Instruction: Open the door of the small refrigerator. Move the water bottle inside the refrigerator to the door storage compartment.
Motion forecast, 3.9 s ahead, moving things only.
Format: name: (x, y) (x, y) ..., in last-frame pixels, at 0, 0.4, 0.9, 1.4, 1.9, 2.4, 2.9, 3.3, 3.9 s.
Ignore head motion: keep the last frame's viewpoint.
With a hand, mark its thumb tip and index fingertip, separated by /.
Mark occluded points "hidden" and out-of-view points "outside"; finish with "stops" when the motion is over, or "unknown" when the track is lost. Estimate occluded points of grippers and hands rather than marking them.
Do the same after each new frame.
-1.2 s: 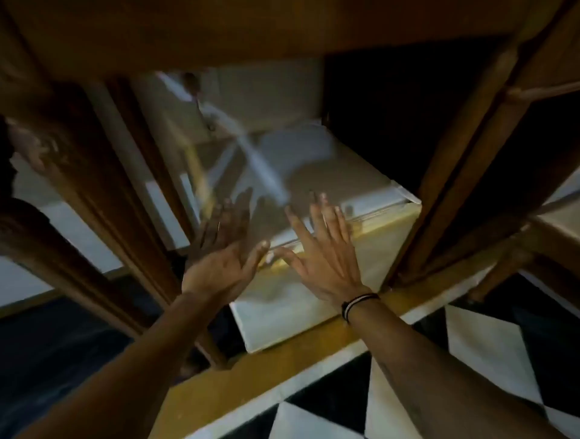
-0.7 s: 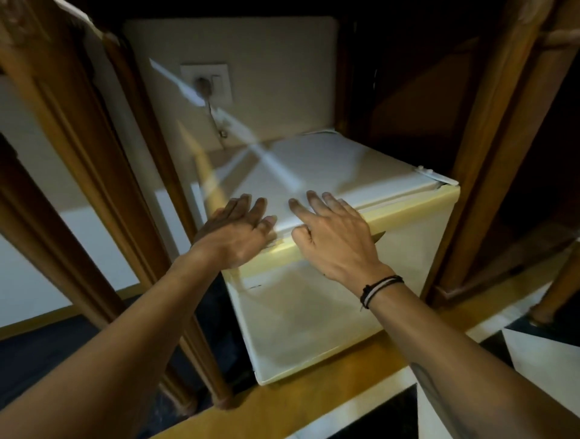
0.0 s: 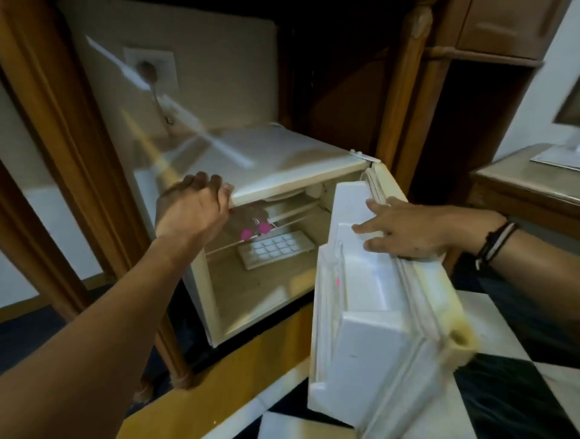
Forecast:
white mini fridge door: (385, 312) (450, 317) (444, 288) stops
water bottle with pink cap: (337, 288) (337, 288) (337, 288) (378, 291) (357, 271) (352, 263) stops
water bottle with pink cap: (256, 215) (256, 215) (256, 215) (256, 215) (256, 215) (256, 215) (256, 215) (258, 217) (321, 231)
left hand: (224, 190)/(214, 189) (221, 193)/(206, 197) (224, 184)/(211, 193) (220, 186)/(208, 195) (222, 184)/(207, 191) (222, 182)/(209, 195) (214, 185)/(206, 196) (208, 187)/(203, 193) (214, 184)/(207, 186)
right hand: (362, 244)/(350, 225) (453, 243)/(414, 230) (385, 283)/(378, 285) (404, 311)/(404, 304) (378, 257)/(370, 251) (359, 242)/(354, 233) (261, 233)/(270, 234) (267, 227)/(271, 229) (332, 207)/(331, 201)

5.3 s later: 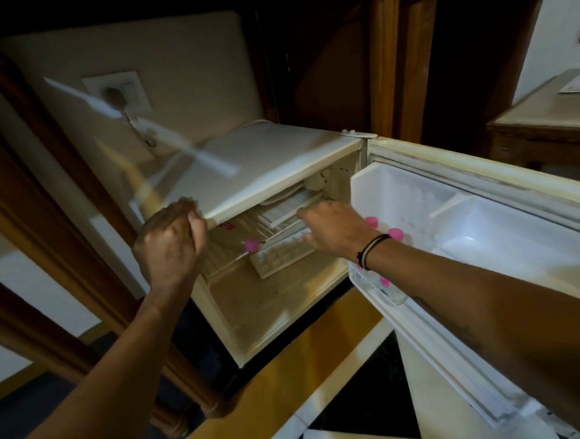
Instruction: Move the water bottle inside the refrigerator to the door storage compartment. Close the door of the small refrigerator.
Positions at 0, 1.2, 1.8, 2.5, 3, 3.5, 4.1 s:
white mini fridge door: (471, 267) (471, 267) (471, 267) (471, 267) (531, 303) (466, 334) (258, 325)
water bottle with pink cap: (232, 235) (334, 255) (394, 277) (408, 231) (397, 275) (397, 275) hidden
left hand: (185, 209)/(188, 204) (188, 208)/(186, 210) (191, 208)/(187, 208) (187, 170)/(186, 168) (198, 213)/(193, 217) (188, 210)/(192, 213) (181, 204)/(193, 203)
right hand: (299, 236)/(304, 222) (337, 225)/(325, 213) (410, 256)/(391, 251) (417, 198)/(401, 189) (451, 209)/(449, 168) (408, 216)/(388, 190) (269, 209)/(258, 181)

